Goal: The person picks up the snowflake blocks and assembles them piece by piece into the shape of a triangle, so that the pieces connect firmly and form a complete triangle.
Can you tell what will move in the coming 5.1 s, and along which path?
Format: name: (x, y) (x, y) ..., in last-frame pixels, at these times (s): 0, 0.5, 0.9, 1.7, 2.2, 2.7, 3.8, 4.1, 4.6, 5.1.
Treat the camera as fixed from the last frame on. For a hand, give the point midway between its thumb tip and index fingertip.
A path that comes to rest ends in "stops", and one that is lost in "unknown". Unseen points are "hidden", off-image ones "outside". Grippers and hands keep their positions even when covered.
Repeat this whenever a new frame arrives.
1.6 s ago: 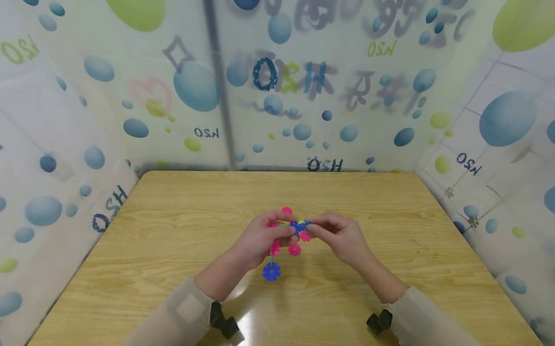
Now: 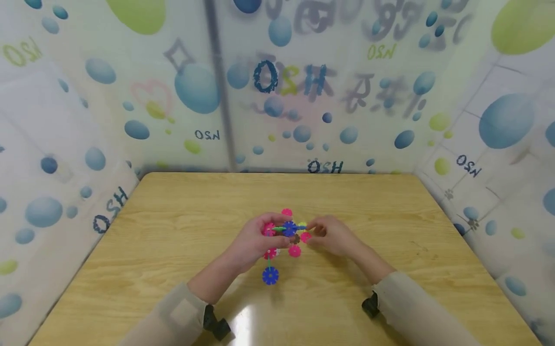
blue snowflake block: (299, 228) (299, 230) (299, 231) (296, 228) (295, 229) (296, 230) (287, 223) stops
pink snowflake block: (305, 237) (311, 238) (315, 241) (311, 228) (308, 229) (306, 231) (296, 223) (298, 225) stops
yellow snowflake block: (302, 225) (302, 225) (302, 225) (302, 225) (302, 225) (302, 225) (308, 226) stops
left hand: (286, 229) (277, 216) (289, 229) (286, 227) (287, 229) (289, 230) (277, 225) stops
right hand: (302, 236) (305, 239) (309, 244) (306, 228) (302, 228) (301, 228) (302, 229) (309, 227) stops

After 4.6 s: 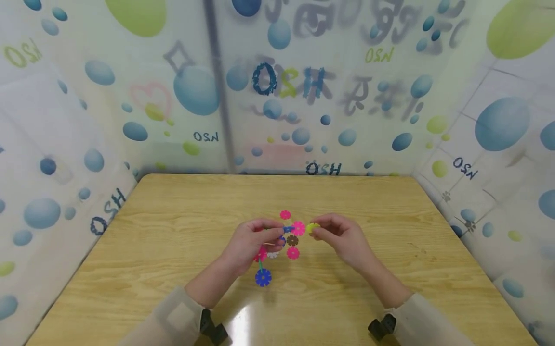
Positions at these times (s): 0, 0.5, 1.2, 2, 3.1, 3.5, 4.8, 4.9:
multicolored snowflake block assembly: (264, 247) (266, 246) (266, 248) (278, 233) (266, 224) (270, 226) (274, 222) (274, 222)
blue snowflake block: (288, 229) (289, 227) (292, 229) (302, 216) (287, 205) (292, 204) (303, 208) (303, 208)
pink snowflake block: (298, 229) (299, 227) (302, 228) (311, 218) (297, 204) (302, 204) (313, 211) (313, 211)
yellow snowflake block: (311, 229) (309, 226) (311, 226) (322, 214) (305, 204) (312, 204) (324, 213) (324, 212)
pink snowflake block: (293, 253) (293, 253) (293, 253) (293, 253) (293, 252) (298, 256) (286, 241) (286, 241)
left hand: (279, 230) (280, 228) (283, 229) (279, 218) (264, 212) (266, 210) (275, 205) (273, 207)
right hand: (308, 226) (306, 227) (307, 226) (306, 214) (287, 252) (294, 253) (285, 242) (285, 242)

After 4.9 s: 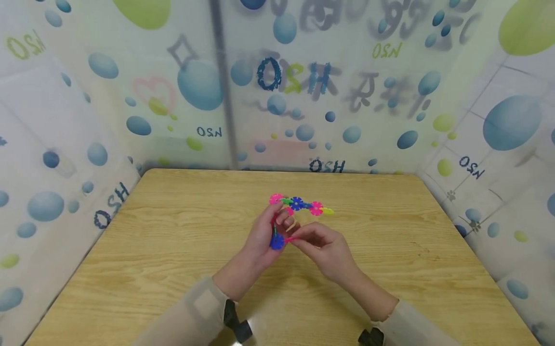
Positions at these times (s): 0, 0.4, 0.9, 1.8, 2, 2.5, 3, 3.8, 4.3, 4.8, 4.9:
blue snowflake block: (307, 206) (310, 207) (316, 209) (315, 196) (312, 198) (314, 197) (313, 199) (302, 195) (305, 196) (308, 199) (308, 199)
pink snowflake block: (317, 209) (320, 210) (325, 213) (324, 197) (322, 198) (324, 198) (322, 201) (311, 197) (314, 197) (318, 201) (317, 201)
yellow snowflake block: (328, 210) (332, 213) (337, 217) (337, 199) (333, 199) (335, 199) (333, 203) (322, 198) (326, 197) (328, 202) (329, 202)
brown snowflake block: hidden hidden hidden hidden hidden hidden hidden (296, 236) (309, 233) stops
left hand: (276, 205) (278, 209) (289, 205) (288, 223) (287, 223) (285, 223) (285, 227) (274, 221) (276, 221) stops
right hand: (288, 239) (288, 241) (290, 242) (298, 232) (298, 233) (296, 234) (295, 237) (291, 238) (304, 231) stops

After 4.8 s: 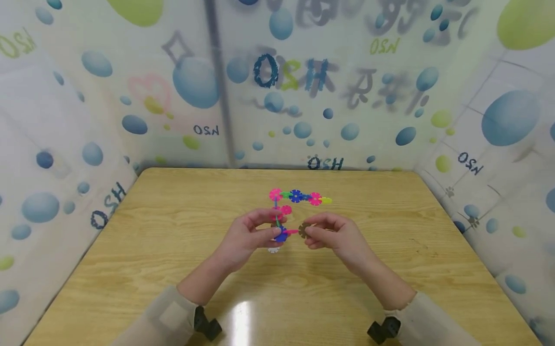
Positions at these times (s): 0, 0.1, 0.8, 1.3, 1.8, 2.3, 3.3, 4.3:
multicolored snowflake block assembly: (277, 213) (277, 214) (281, 215) (281, 214) (265, 207) (261, 207) (273, 214) (277, 215)
blue snowflake block: (306, 197) (306, 197) (312, 201) (312, 201) (293, 192) (290, 193) (301, 201) (305, 202)
pink snowflake block: (316, 199) (315, 199) (322, 203) (321, 203) (303, 194) (299, 195) (310, 204) (315, 205)
yellow snowflake block: (326, 200) (327, 200) (333, 205) (333, 206) (313, 195) (310, 197) (320, 206) (325, 208)
pink snowflake block: (292, 232) (292, 232) (293, 233) (292, 233) (276, 224) (272, 225) (284, 232) (288, 232)
brown snowflake block: (305, 230) (306, 230) (303, 231) (301, 230) (286, 221) (282, 223) (294, 231) (298, 230)
pink snowflake block: (286, 210) (286, 210) (286, 210) (286, 210) (286, 210) (286, 209) (311, 231) (308, 230)
left hand: (277, 221) (276, 222) (280, 225) (280, 223) (263, 216) (260, 216) (271, 223) (274, 223)
right hand: (302, 226) (302, 226) (298, 227) (295, 224) (297, 221) (281, 209) (306, 233) (304, 230)

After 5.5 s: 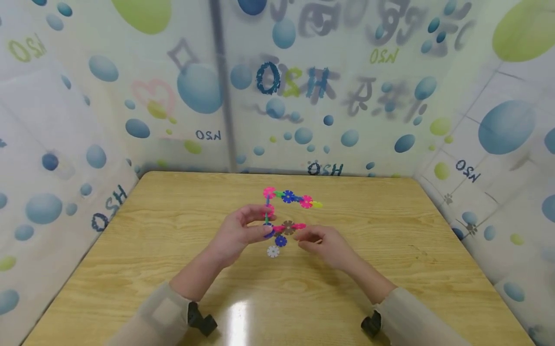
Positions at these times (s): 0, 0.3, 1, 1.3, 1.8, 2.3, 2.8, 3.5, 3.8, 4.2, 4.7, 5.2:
blue snowflake block: (297, 199) (296, 198) (295, 199) (295, 200) (298, 203) (300, 204) (306, 206) (292, 196) (290, 195) (288, 194) (291, 196) (297, 201)
pink snowflake block: (306, 202) (305, 201) (304, 202) (304, 203) (307, 206) (310, 207) (316, 209) (301, 199) (298, 198) (297, 196) (300, 199) (306, 204)
yellow snowflake block: (317, 205) (315, 204) (315, 204) (315, 205) (317, 208) (320, 210) (326, 212) (312, 201) (309, 200) (307, 199) (310, 201) (317, 207)
blue snowflake block: (281, 241) (281, 241) (296, 249) (303, 250) (315, 235) (313, 230) (314, 230) (305, 222) (303, 220) (300, 219) (303, 221) (309, 228)
white snowflake block: (273, 252) (273, 252) (273, 252) (273, 252) (273, 252) (273, 252) (273, 252) (273, 252) (273, 252) (274, 252) (288, 260) (327, 237)
right hand: (292, 240) (279, 240) (294, 247) (296, 250) (312, 232) (311, 226) (311, 227) (296, 242) (271, 249) (266, 252) (282, 262) (323, 235)

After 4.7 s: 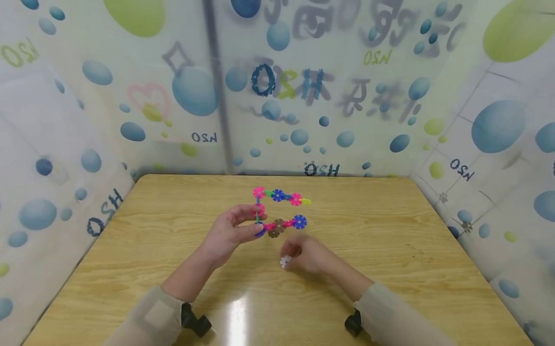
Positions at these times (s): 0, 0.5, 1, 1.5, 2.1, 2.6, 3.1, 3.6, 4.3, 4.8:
multicolored snowflake block assembly: (259, 210) (264, 215) (269, 218) (271, 217) (270, 216) (258, 211) (252, 211) (262, 215) (266, 233) (263, 234)
blue snowflake block: (287, 197) (293, 203) (298, 207) (299, 204) (298, 201) (286, 196) (280, 194) (290, 202) (292, 228) (290, 229)
pink snowflake block: (296, 200) (303, 206) (307, 210) (308, 207) (308, 204) (295, 199) (288, 196) (299, 204) (299, 231) (297, 233)
yellow snowflake block: (306, 202) (313, 208) (317, 212) (319, 209) (317, 206) (306, 201) (299, 198) (309, 206) (308, 233) (306, 236)
pink snowflake block: (269, 227) (274, 232) (278, 235) (280, 234) (280, 232) (267, 226) (262, 226) (270, 232) (273, 249) (268, 252)
brown snowflake block: (279, 226) (284, 231) (288, 235) (290, 234) (290, 232) (278, 226) (272, 225) (281, 232) (281, 250) (276, 252)
pink snowflake block: (290, 224) (295, 231) (298, 234) (300, 234) (301, 232) (288, 226) (282, 225) (291, 232) (290, 252) (285, 254)
blue snowflake block: (299, 222) (305, 229) (309, 233) (311, 233) (312, 231) (299, 226) (293, 224) (301, 233) (298, 253) (293, 255)
white snowflake block: (284, 261) (323, 237) (322, 231) (321, 230) (322, 230) (311, 224) (305, 222) (313, 232) (308, 254) (303, 255)
brown snowflake block: (273, 233) (273, 233) (273, 233) (273, 233) (273, 233) (273, 233) (277, 237) (312, 247) (328, 244) (324, 241)
left hand: (257, 218) (263, 222) (266, 225) (268, 225) (268, 223) (256, 218) (249, 217) (258, 223) (263, 240) (270, 236)
right hand: (279, 263) (320, 236) (319, 231) (319, 232) (317, 231) (298, 239) (274, 240) (307, 243) (323, 243) (322, 240)

